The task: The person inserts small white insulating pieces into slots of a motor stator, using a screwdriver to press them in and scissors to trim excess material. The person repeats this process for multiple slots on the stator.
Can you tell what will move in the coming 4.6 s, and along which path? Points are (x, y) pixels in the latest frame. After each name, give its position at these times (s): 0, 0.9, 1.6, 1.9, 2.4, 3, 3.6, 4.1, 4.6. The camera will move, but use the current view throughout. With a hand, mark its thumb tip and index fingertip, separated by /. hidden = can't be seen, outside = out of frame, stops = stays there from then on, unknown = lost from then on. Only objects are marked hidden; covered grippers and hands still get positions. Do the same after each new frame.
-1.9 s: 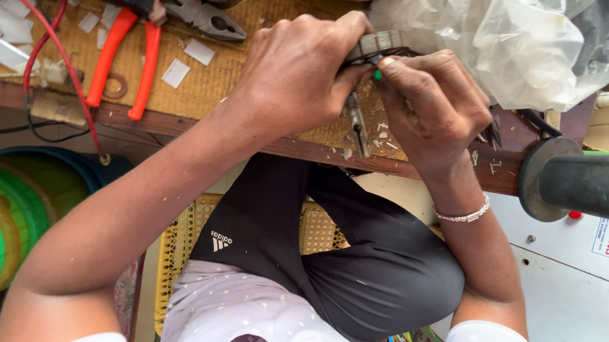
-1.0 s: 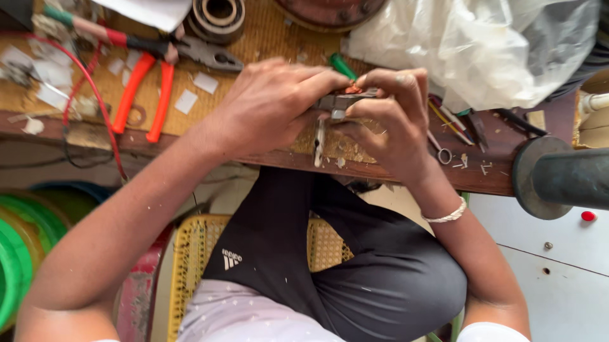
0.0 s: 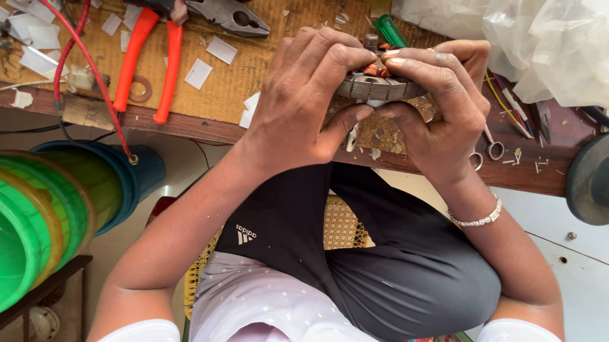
motor stator with copper windings and shaft: (375, 84) (382, 87) (380, 83) (382, 82) (381, 96) (369, 105) (368, 104) (372, 110) (364, 105)
left hand: (370, 111)/(367, 59) (375, 108)/(372, 65) (380, 112)/(379, 49) (382, 111)/(375, 61) (376, 123)/(377, 81) (376, 147)/(372, 109) (368, 148)/(370, 113) (377, 139)/(379, 109) (373, 133)/(368, 109)
right hand: (366, 110)/(394, 61) (378, 109)/(398, 66) (376, 100)/(401, 60) (379, 99)/(404, 64) (376, 114)/(401, 82) (390, 134)/(403, 105) (384, 131)/(402, 105) (400, 135)/(406, 103) (397, 127)/(401, 92)

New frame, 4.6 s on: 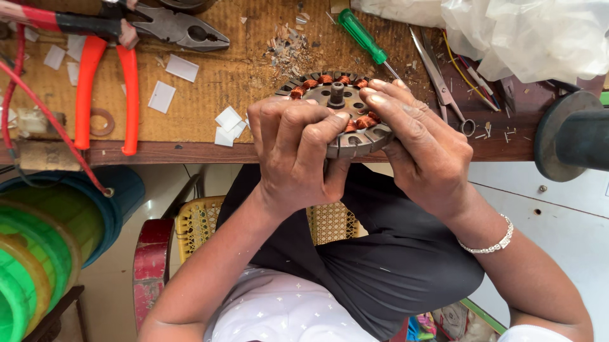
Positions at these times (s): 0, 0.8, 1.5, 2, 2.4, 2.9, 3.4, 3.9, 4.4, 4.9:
motor stator with copper windings and shaft: (337, 110) (344, 91) (353, 66) (342, 65) (348, 66) (321, 55) (335, 43) (337, 34) (338, 38) (329, 46)
green-handled screwdriver: (374, 51) (436, 30) (490, 96) (470, 74) (465, 87) (416, 15) (488, 53) (441, 77) (430, 110) (387, 72)
left hand: (351, 137)/(342, 115) (347, 110)/(346, 64) (347, 89)/(351, 34) (357, 93)/(355, 38) (362, 84)/(361, 39) (346, 63)/(331, 16) (340, 62)/(344, 15) (331, 50)/(349, 6) (335, 60)/(347, 15) (318, 78)/(328, 30)
right hand: (375, 127)/(374, 94) (442, 68)/(438, 24) (466, 105)/(528, 82) (437, 89)/(480, 46) (409, 97)/(430, 69) (391, 45)/(398, 13) (452, 65)/(483, 18) (392, 73)/(411, 45) (399, 93)/(411, 73) (394, 73)/(410, 31)

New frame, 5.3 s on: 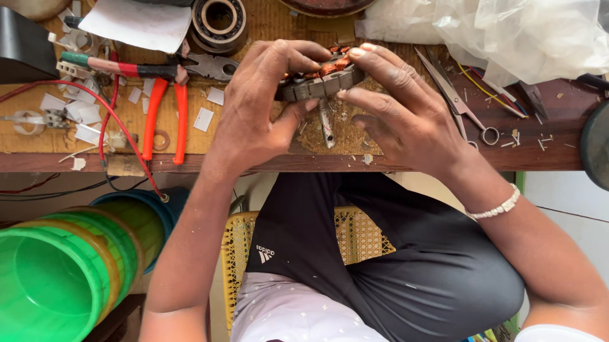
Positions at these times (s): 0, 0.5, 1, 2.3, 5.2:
motor stator with copper windings and shaft: (320, 78) (343, 69) (353, 82) (357, 77) (319, 75)
green-handled screwdriver: (402, 98) (414, 110) stops
left hand: (317, 101)/(312, 72) (329, 75)/(353, 50) (341, 84)/(369, 58) (347, 78)/(373, 56) (256, 171)/(253, 168)
right hand: (356, 119)/(349, 93) (373, 91)/(358, 79) (376, 104)/(371, 89) (398, 92)/(373, 84) (503, 155)/(522, 139)

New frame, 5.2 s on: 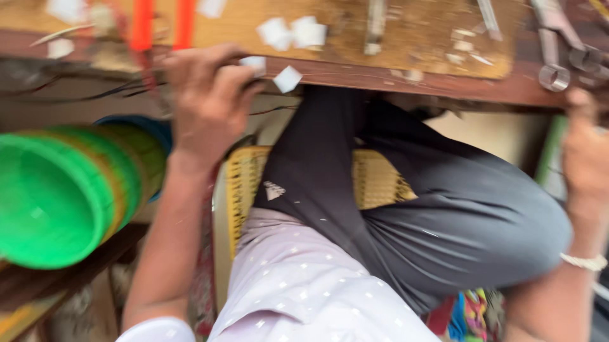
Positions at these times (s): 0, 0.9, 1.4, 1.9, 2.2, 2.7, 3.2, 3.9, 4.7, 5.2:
metal scissors: (554, 24) (582, 79) (531, 110) (523, 99) (519, 100) (566, 91) (547, 97) (505, 110) (527, 41) outside
small white insulating piece: (253, 66) (336, 173) (549, 63) (552, 25) (554, 18) (518, 33) (539, 67) (523, 60) (424, 41) (431, 54)
left hand: (252, 85)/(246, 76) (329, 169)/(337, 161) (546, 56)/(549, 50) (555, 7)/(550, 14) outside/(552, 6) (519, 15)/(515, 24) (535, 64)/(546, 46) (522, 48)/(515, 46) (417, 48)/(414, 37) (422, 51)/(420, 46)
right hand: (562, 92)/(596, 69) (586, 142)/(581, 146) (479, 206)/(464, 162) (472, 201)/(449, 156) (473, 188)/(460, 160) (485, 179)/(474, 144) (476, 186)/(468, 139) (459, 206)/(450, 163) (549, 79)/(569, 45) (487, 48)/(494, 6)

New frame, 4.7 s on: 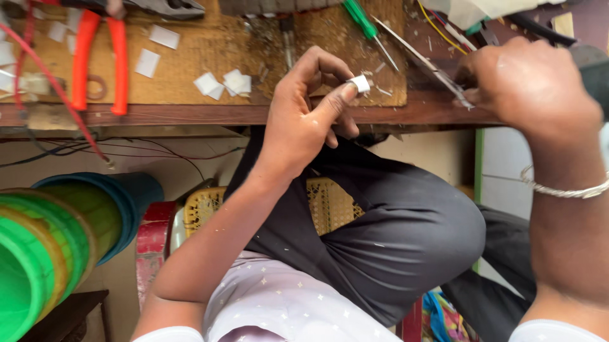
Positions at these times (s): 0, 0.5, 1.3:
metal scissors: (440, 74) (409, 27) (409, 27)
small white insulating piece: (360, 84) (367, 93) (364, 114)
left hand: (355, 89)/(351, 81) (359, 91)/(357, 87) (355, 113)/(360, 108)
right hand: (462, 101)/(470, 75) (408, 85)/(406, 54) (374, 111)/(382, 109)

